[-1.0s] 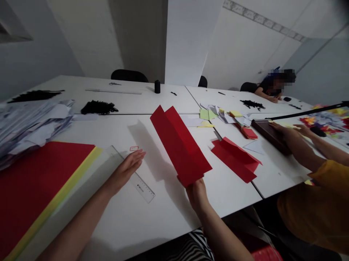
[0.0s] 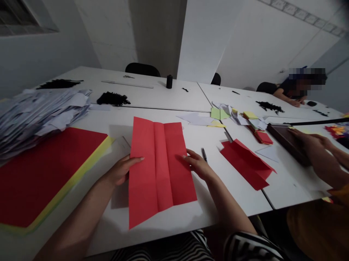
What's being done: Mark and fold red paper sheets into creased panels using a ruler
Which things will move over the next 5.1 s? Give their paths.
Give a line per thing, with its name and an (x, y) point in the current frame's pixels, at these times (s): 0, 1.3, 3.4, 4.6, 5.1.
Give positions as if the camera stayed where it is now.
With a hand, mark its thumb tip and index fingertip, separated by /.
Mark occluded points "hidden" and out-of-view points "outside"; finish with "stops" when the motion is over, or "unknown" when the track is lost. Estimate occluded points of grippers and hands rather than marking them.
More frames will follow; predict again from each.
creased red paper sheet: (161, 167) (160, 200) (165, 180) (158, 162) (159, 163)
left hand: (145, 158)/(146, 154) (126, 168)/(143, 169) (136, 166)/(137, 158) unknown
right hand: (184, 155)/(181, 150) (194, 152)/(182, 166) (193, 162)/(190, 160) (193, 180)/(188, 172) (191, 159)/(189, 158)

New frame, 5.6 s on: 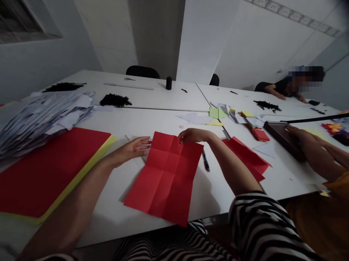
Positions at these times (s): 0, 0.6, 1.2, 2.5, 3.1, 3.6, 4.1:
creased red paper sheet: (166, 176) (164, 190) (166, 199) (174, 191) (163, 194) (157, 188) (162, 189)
left hand: (147, 152)/(150, 138) (152, 161)/(156, 159) (144, 163)/(152, 159) (138, 151)/(138, 153) (167, 162)/(166, 167) (156, 155)/(155, 158) (151, 183)/(159, 162)
right hand: (181, 143)/(179, 144) (180, 150)/(176, 161) (176, 174)/(174, 179) (182, 167)/(191, 174) (178, 168)/(176, 173) (195, 162)/(190, 162) (186, 167)/(181, 154)

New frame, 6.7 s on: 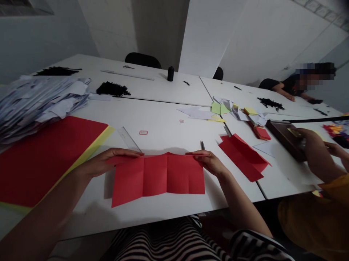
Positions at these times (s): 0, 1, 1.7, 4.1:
creased red paper sheet: (159, 174) (166, 154) (168, 177) (163, 157)
left hand: (128, 162)/(137, 156) (153, 176)/(154, 166) (155, 143)/(159, 140) (131, 134)/(126, 138)

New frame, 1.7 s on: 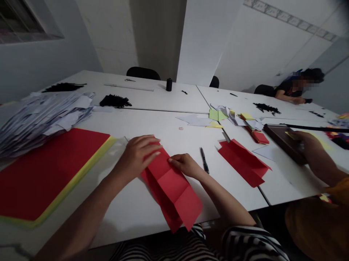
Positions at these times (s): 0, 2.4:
creased red paper sheet: (169, 185) (164, 165)
left hand: (156, 152)/(160, 148) (133, 144)/(128, 148)
right hand: (169, 160)/(172, 169) (177, 171)/(170, 149)

